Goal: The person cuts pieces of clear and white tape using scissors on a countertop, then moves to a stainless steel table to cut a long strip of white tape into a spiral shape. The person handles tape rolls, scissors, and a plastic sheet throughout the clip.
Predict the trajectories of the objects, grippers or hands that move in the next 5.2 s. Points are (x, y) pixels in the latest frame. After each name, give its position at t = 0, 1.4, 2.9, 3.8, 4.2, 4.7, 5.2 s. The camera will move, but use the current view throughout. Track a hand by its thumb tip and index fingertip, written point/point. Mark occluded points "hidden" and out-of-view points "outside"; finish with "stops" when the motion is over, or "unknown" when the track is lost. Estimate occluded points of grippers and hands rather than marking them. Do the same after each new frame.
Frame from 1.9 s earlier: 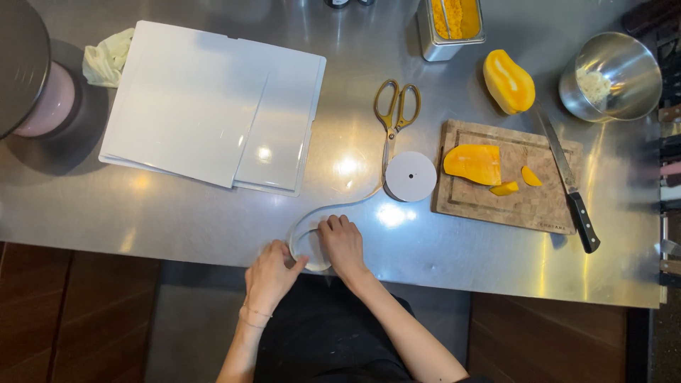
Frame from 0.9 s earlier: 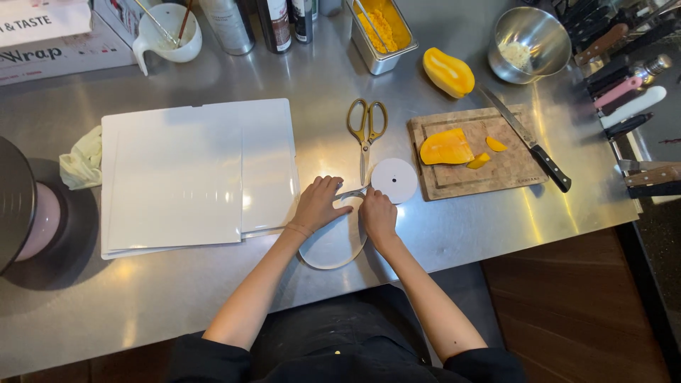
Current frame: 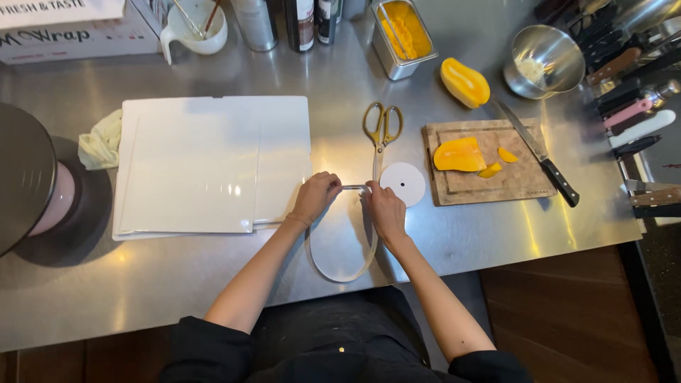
gold-handled scissors: (380, 140) (378, 138) (373, 215) (446, 233) (434, 222) (472, 205) (474, 196)
white tape roll: (402, 185) (402, 185) (402, 185) (402, 185) (402, 185) (394, 184) (369, 194)
curled white tape strip: (338, 280) (349, 276) (340, 254) (368, 270) (194, 163) (177, 164) (177, 164)
left hand: (341, 188)/(337, 188) (347, 189)/(345, 189) (341, 187)/(342, 183) (348, 220)/(351, 215) (166, 152)/(155, 136) (409, 205)/(395, 160) (385, 221)/(364, 176)
right hand: (366, 194)/(370, 191) (389, 142)/(378, 130) (370, 201)/(355, 219) (435, 228)/(443, 228) (424, 220)/(436, 216) (470, 215)/(484, 192) (484, 210)/(473, 186)

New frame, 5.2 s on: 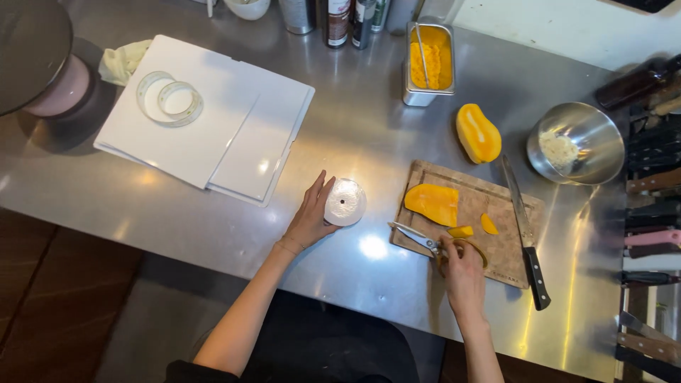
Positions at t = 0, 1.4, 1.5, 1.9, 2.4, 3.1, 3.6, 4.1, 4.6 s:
white tape roll: (344, 202) (348, 208) (351, 216) (352, 213) (359, 155) stops
long white tape strip: hidden (236, 193) (237, 202) (226, 219) (244, 242) (271, 247) (312, 250) (295, 237) (317, 242)
left hand: (340, 233)/(335, 180) (138, 187)/(135, 176) (133, 200)/(130, 190) (119, 237)/(116, 229) (258, 321)/(266, 316) (349, 270)/(357, 276) (329, 169)/(325, 162) (305, 155)/(300, 136) (309, 160)/(304, 157)
right hand: (445, 267)/(443, 237) (359, 195)/(361, 185) (354, 195)/(360, 184) (338, 234)/(343, 213) (352, 236)/(351, 234) (358, 242)/(358, 226) (332, 185)/(327, 179) (338, 191)/(333, 181) (366, 197)/(361, 188)

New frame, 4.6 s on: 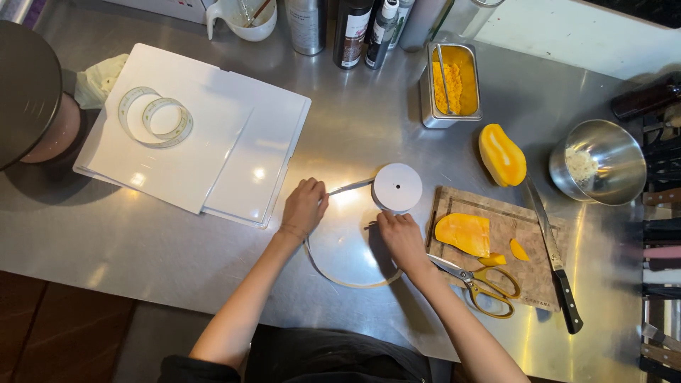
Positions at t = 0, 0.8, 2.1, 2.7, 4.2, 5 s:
gold-handled scissors: (475, 282) (475, 282) (467, 281) (463, 282) (384, 227) (388, 209)
long white tape strip: (346, 284) (317, 296) (310, 289) (316, 288) (306, 293) (302, 296)
left hand: (330, 196)/(325, 194) (345, 185)/(349, 173) (339, 177)/(338, 176) (334, 176)/(337, 173) (325, 179)/(323, 177) (318, 177)/(314, 177)
right hand: (391, 232)/(386, 223) (360, 196)/(364, 195) (488, 285)/(490, 266) (474, 306)/(475, 276) (378, 236)/(390, 219) (390, 225)/(397, 204)

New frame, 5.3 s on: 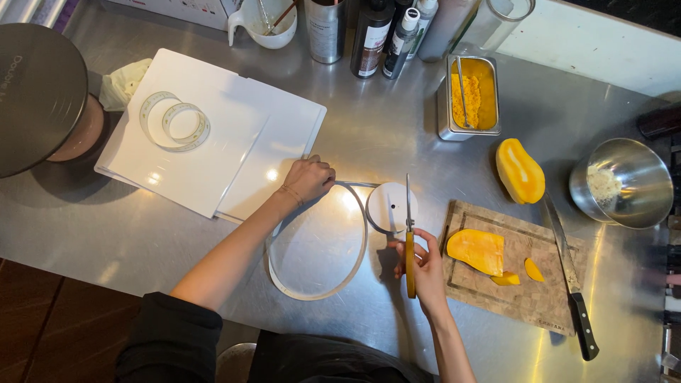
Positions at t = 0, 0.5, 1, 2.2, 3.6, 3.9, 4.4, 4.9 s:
gold-handled scissors: (410, 239) (394, 257) (397, 256) (396, 254) (390, 256) (386, 252) (364, 279) (401, 262)
long white tape strip: (309, 297) (306, 296) (305, 295) (308, 294) (307, 294) (307, 292) (331, 308) (335, 304)
right hand: (401, 247)/(411, 230) (388, 257)/(383, 255) (390, 257)/(387, 256) (389, 257)/(386, 255) (384, 257)/(380, 255) (378, 261)/(388, 246) (369, 295)/(369, 273) (392, 275)/(398, 253)

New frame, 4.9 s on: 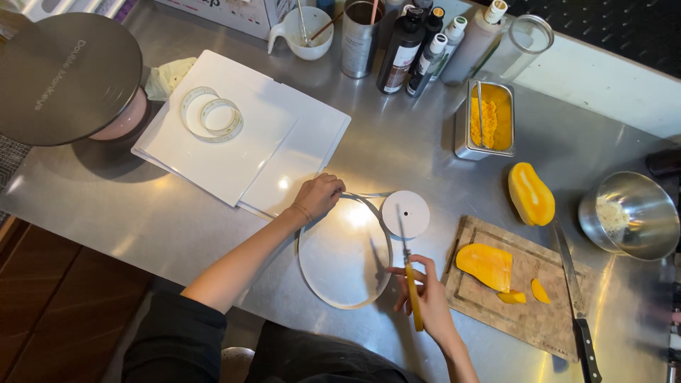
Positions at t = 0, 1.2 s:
gold-handled scissors: (409, 268) (382, 224)
long white tape strip: (338, 305) (327, 266)
left hand: (336, 192)/(339, 191) (350, 197)/(359, 188)
right hand: (399, 279)/(406, 260) (389, 218)/(374, 234)

